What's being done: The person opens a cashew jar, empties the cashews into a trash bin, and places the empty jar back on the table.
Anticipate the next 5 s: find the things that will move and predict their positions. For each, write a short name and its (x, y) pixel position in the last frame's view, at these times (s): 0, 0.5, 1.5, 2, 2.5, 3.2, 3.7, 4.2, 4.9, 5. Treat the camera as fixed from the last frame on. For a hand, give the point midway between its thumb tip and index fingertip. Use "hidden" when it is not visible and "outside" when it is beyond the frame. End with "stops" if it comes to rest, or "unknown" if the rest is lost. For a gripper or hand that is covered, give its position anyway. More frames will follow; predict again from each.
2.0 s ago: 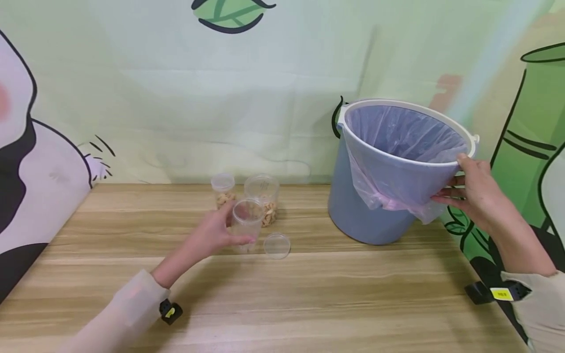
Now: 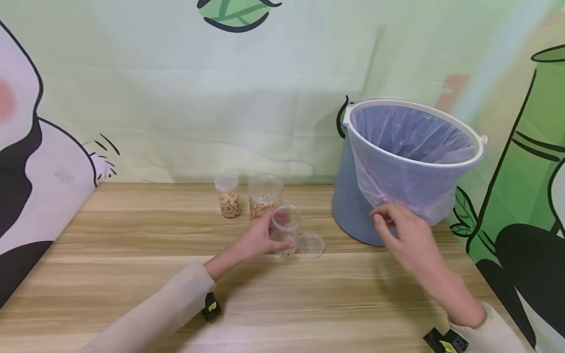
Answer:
wide clear cashew jar: (265, 199) (265, 199) (265, 199) (265, 200) (265, 200) (264, 200) (261, 204) (257, 205) (245, 218) (243, 219)
wide clear lid: (265, 185) (265, 185) (265, 185) (265, 186) (265, 188) (263, 189) (260, 191) (257, 193) (244, 206) (241, 207)
left hand: (286, 225) (276, 233) (251, 206) (261, 196) (264, 196) (266, 195) (263, 197) (262, 198) (251, 210) (248, 211)
right hand: (364, 212) (343, 221) (307, 219) (299, 211) (284, 212) (281, 215) (279, 213) (270, 209) (250, 209) (245, 211)

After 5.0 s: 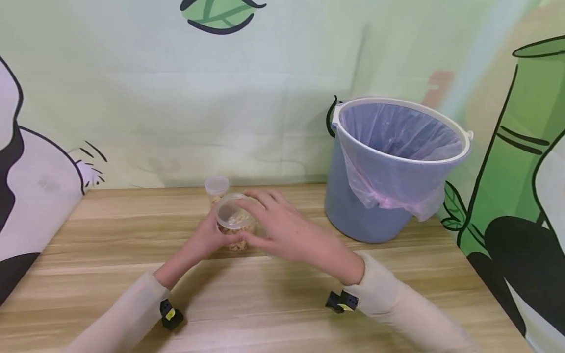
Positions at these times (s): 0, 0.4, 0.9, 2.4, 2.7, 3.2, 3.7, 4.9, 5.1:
wide clear cashew jar: (236, 223) (224, 234) (222, 253) (229, 247) (228, 249) (229, 251) (229, 249) (228, 253) (227, 256)
wide clear lid: (234, 211) (221, 223) (219, 242) (223, 235) (222, 237) (223, 238) (221, 237) (222, 242) (221, 245)
left hand: (241, 214) (231, 223) (233, 246) (235, 234) (236, 234) (237, 236) (234, 236) (232, 239) (228, 238)
right hand: (237, 215) (215, 226) (203, 233) (213, 231) (213, 238) (208, 229) (214, 234) (219, 244) (213, 243)

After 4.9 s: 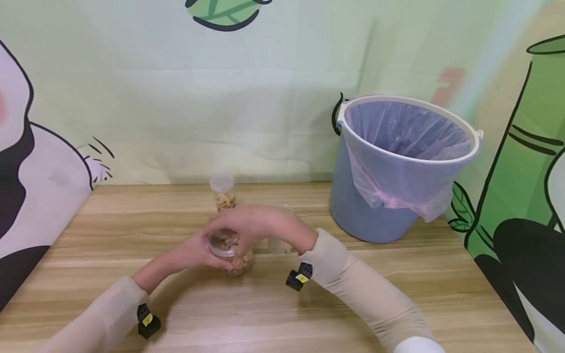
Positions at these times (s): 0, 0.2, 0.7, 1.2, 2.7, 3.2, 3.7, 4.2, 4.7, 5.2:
wide clear cashew jar: (231, 250) (231, 252) (224, 251) (223, 251) (211, 261) (204, 259) (198, 256) (192, 251) stops
wide clear lid: (225, 238) (224, 242) (216, 237) (214, 236) (209, 246) (225, 241) (233, 249) (233, 266) (234, 261) (233, 253)
left hand: (235, 236) (231, 235) (223, 237) (230, 236) (220, 246) (213, 247) (209, 244) (204, 240) stops
right hand: (222, 241) (217, 240) (215, 234) (215, 238) (208, 246) (222, 239) (230, 244) (234, 259) (238, 250) (238, 248)

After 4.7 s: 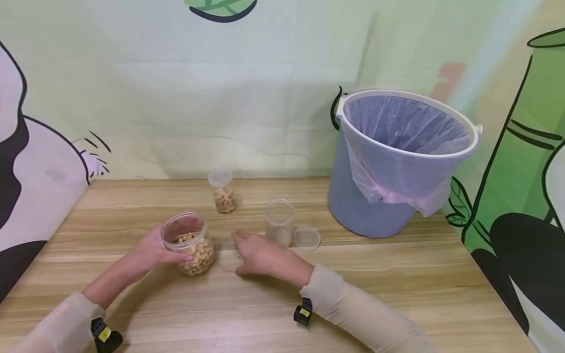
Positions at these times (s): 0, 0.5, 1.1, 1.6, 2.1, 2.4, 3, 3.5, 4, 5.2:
wide clear cashew jar: (188, 244) (188, 244) (188, 245) (188, 245) (187, 245) (188, 245) (187, 245) (188, 245) (193, 240) (239, 160)
wide clear lid: (232, 256) (231, 247) (233, 245) stops
left hand: (200, 232) (200, 233) (198, 234) (198, 235) (199, 235) (199, 235) (198, 236) (200, 235) (205, 229) (248, 154)
right hand: (236, 245) (236, 243) (219, 238) (252, 196) (332, 170) (379, 160) (445, 156) (443, 152) (437, 153) (432, 153)

